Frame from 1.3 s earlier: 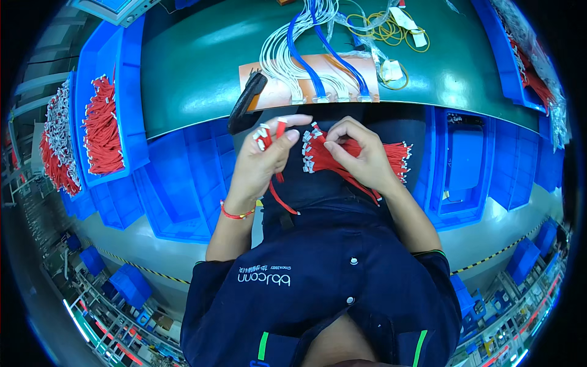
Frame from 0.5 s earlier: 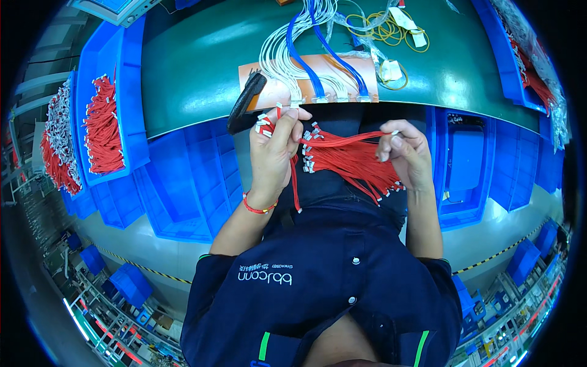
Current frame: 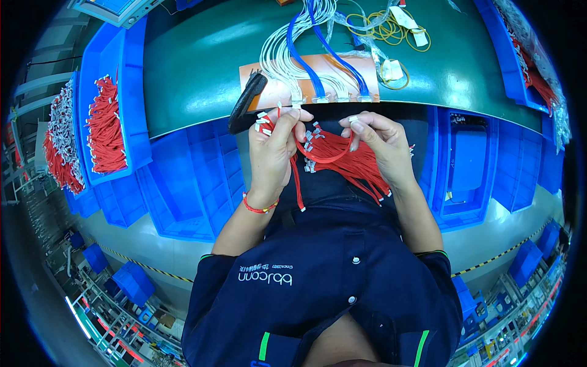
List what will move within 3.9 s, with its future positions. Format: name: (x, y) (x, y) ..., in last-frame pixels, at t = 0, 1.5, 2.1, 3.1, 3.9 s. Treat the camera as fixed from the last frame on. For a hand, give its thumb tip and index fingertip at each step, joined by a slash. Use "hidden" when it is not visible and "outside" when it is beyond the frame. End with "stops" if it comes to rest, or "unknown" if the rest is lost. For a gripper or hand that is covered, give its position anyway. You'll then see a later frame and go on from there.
bunch of red cables with white connectors: (272, 134) (271, 142) (281, 128) (286, 136) (283, 133)
left hand: (291, 112)/(307, 113) (289, 126)/(302, 129) (297, 104)/(322, 116) (302, 117)/(326, 127) (295, 110)/(321, 119)
right hand: (355, 125)/(343, 123) (373, 108)/(358, 107) (371, 110)/(349, 109) (368, 108)/(348, 110) (373, 104)/(348, 107)

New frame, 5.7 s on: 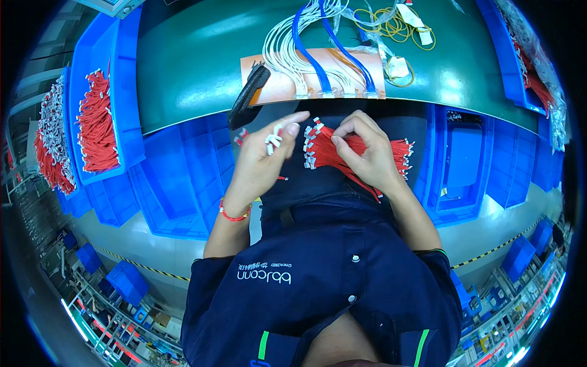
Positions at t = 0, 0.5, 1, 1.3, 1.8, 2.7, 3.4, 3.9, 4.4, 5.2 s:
bunch of red cables with white connectors: (270, 145) (288, 131) (283, 125) (282, 124) (271, 135) (280, 120) (260, 134) (271, 146) (280, 132) (277, 120)
red cable with white connectors: hidden (321, 165) (337, 151) (350, 153) (335, 153) (339, 158) (317, 155) hidden hidden hidden
red cable with white connectors: hidden hidden hidden hidden hidden hidden hidden (351, 150) (341, 148) (337, 150)
left hand: (301, 129)/(307, 119) (302, 109)/(325, 119) (299, 104)/(320, 114) (298, 104)/(322, 110) (294, 119)/(309, 122) (298, 100)/(323, 111) (271, 114)/(300, 136) (296, 133)/(303, 124) (298, 115)/(320, 123) (298, 102)/(319, 104)
right hand: (339, 140)/(343, 137) (337, 189)/(333, 175) (365, 160)/(360, 153) (400, 128)/(386, 118) (373, 110)/(358, 113) (379, 109)/(356, 109) (356, 134)/(343, 137) (339, 142)/(345, 138) (348, 152)/(351, 145) (376, 111)/(357, 111)

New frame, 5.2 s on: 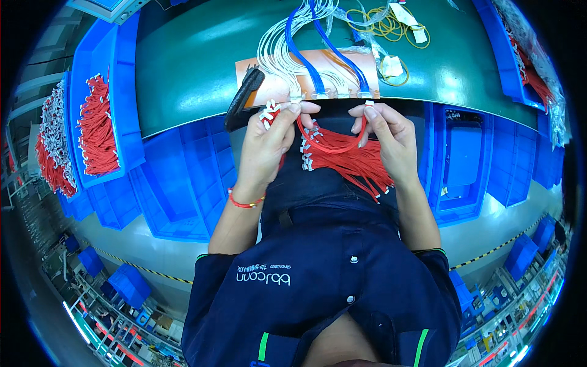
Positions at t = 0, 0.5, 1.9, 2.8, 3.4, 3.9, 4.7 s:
bunch of red cables with white connectors: (271, 122) (264, 133) (290, 149) (275, 126) (263, 135) (281, 123) (293, 151)
red cable with white connectors: hidden hidden (346, 160) (330, 150) (333, 159) (333, 155) (315, 198)
left hand: (293, 104)/(314, 105) (287, 118)/(307, 120) (315, 138)/(327, 144) (292, 106)/(315, 113) (286, 119)/(305, 117) (298, 102)/(322, 108) (313, 135)/(326, 153)
right hand: (371, 111)/(352, 112) (373, 104)/(350, 107) (334, 143)/(337, 138) (372, 118)/(353, 117) (369, 104)/(350, 106) (363, 116)/(350, 118) (344, 133)/(344, 130)

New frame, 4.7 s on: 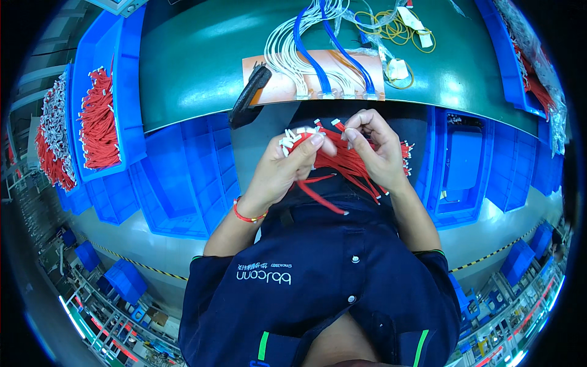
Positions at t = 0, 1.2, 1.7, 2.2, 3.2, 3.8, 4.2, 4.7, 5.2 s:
bunch of red cables with white connectors: (297, 150) (277, 123) (272, 127) (283, 122) (307, 156) (285, 133) (282, 124) (284, 124) (279, 123)
red cable with white connectors: (365, 151) (334, 152) (334, 159) (336, 156) (334, 187) hidden hidden hidden hidden
red cable with white connectors: hidden hidden hidden hidden (365, 148) (344, 143) (356, 143) (326, 161) (335, 153)
left hand: (318, 134)/(330, 153) (293, 103)/(314, 106) (289, 110)/(308, 110) (298, 101)/(322, 109) (323, 139)/(333, 164) (301, 113)/(325, 114) (300, 106)/(322, 111) (299, 104)/(320, 116) (298, 105)/(319, 107)
right hand: (348, 133)/(348, 130) (370, 111)/(356, 111) (373, 105)/(357, 106) (370, 114)/(354, 112) (352, 134)/(350, 129) (351, 150)/(349, 135) (418, 133)/(409, 132) (360, 128)/(345, 126) (371, 110)/(356, 106)

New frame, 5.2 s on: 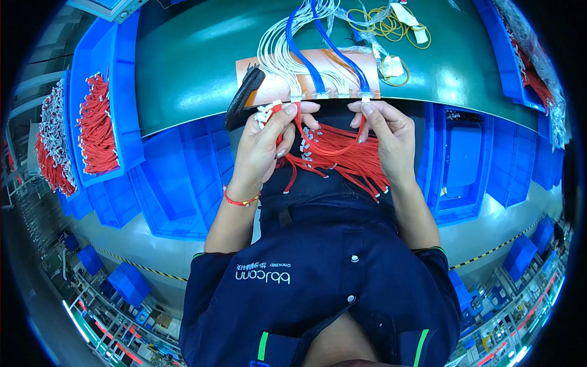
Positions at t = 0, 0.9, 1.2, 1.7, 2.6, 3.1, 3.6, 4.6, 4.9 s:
red cable with white connectors: hidden hidden hidden (358, 146) (342, 142) (343, 147) (328, 144) (328, 152) (331, 151)
left hand: (292, 106)/(313, 107) (283, 109)/(305, 111) (287, 103)/(310, 106) (301, 111)/(320, 133) (295, 113)/(317, 116) (294, 105)/(313, 112) (289, 103)/(311, 108) (283, 110)/(304, 114) (294, 102)/(319, 107)
right hand: (366, 108)/(351, 105) (373, 102)/(353, 104) (349, 123)/(344, 115) (339, 127)/(341, 123) (361, 149)/(356, 141) (390, 137)/(377, 132) (370, 108)/(348, 108) (372, 101)/(347, 105) (334, 129)/(335, 121)

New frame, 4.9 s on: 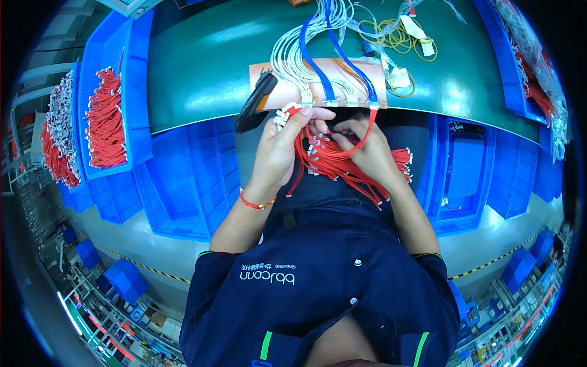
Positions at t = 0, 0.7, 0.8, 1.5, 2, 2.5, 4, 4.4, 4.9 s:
bunch of red cables with white connectors: (293, 124) (301, 148) (302, 146) (287, 127) (283, 125) (276, 125) (288, 126) (287, 125) (294, 126)
red cable with white connectors: (339, 157) (326, 201) hidden hidden hidden hidden hidden hidden hidden
red cable with white connectors: hidden (361, 161) (354, 162) (349, 148) (339, 156) (338, 163) (338, 157) (338, 159) (339, 163)
left hand: (306, 108)/(330, 114) (324, 141)/(335, 143) (323, 137)/(336, 132) (303, 113)/(319, 119) (301, 113)/(318, 117) (297, 112)/(314, 115) (303, 112)/(322, 124) (302, 110)/(322, 120) (307, 108)/(330, 116)
right hand: (342, 136)/(343, 129) (346, 142)/(348, 138) (338, 145)/(339, 141) (400, 141)/(387, 136) (376, 119)/(362, 115) (378, 110)/(359, 112) (357, 137)/(354, 134) (358, 136)/(353, 135) (368, 129)/(357, 125)

